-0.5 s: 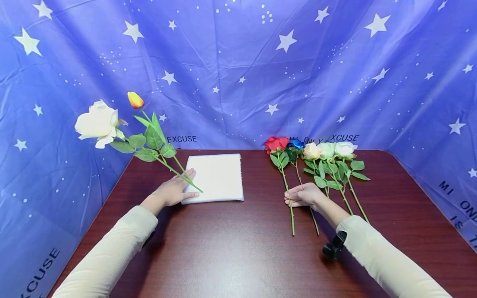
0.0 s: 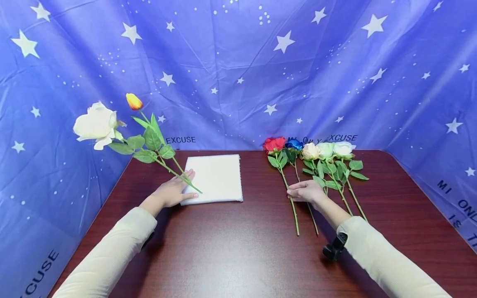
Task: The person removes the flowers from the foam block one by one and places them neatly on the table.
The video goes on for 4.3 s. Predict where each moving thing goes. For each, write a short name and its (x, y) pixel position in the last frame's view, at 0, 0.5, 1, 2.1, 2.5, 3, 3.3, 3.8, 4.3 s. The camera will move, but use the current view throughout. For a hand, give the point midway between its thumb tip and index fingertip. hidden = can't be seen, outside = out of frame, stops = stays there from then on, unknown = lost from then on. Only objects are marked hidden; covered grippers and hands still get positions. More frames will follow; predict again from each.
large white rose: (129, 146) (129, 146) (129, 146) (129, 146) (162, 135) (219, 125) (221, 125) (227, 127) (225, 126)
right hand: (291, 192) (288, 175) (244, 164) (179, 177) (189, 173) (208, 166) stops

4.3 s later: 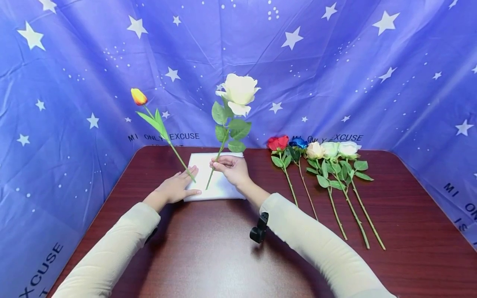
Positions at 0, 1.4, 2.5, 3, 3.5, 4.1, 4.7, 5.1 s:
large white rose: (230, 123) (254, 126) (270, 158) (270, 164) (271, 167) stops
white foam block: (215, 176) (215, 176) (215, 176) (213, 178) (210, 180) (206, 181) stops
right hand: (216, 163) (247, 166) (274, 191) (275, 196) (276, 198) (277, 197) (281, 191) (279, 179)

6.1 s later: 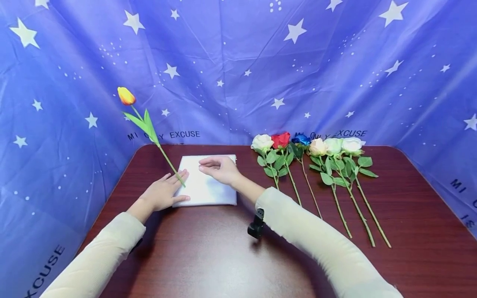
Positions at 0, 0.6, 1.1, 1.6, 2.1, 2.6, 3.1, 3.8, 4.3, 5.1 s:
yellow-orange tulip: (151, 132) (160, 145) (173, 152) (195, 150) (206, 149) (221, 151) (230, 152) (227, 152) (234, 144) (248, 153)
right hand: (202, 166) (181, 167) (177, 173) (189, 168) (196, 167) (206, 167) (212, 167) (209, 168) (219, 159) (243, 167)

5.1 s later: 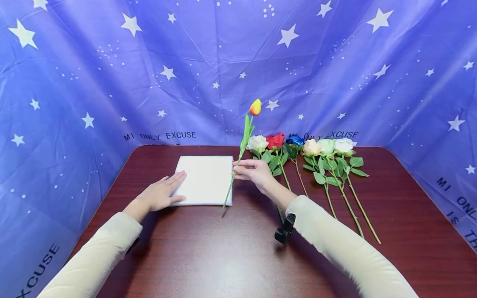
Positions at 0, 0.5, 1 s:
yellow-orange tulip: (242, 151) (249, 162) (249, 181)
right hand: (238, 167) (249, 178) (252, 194)

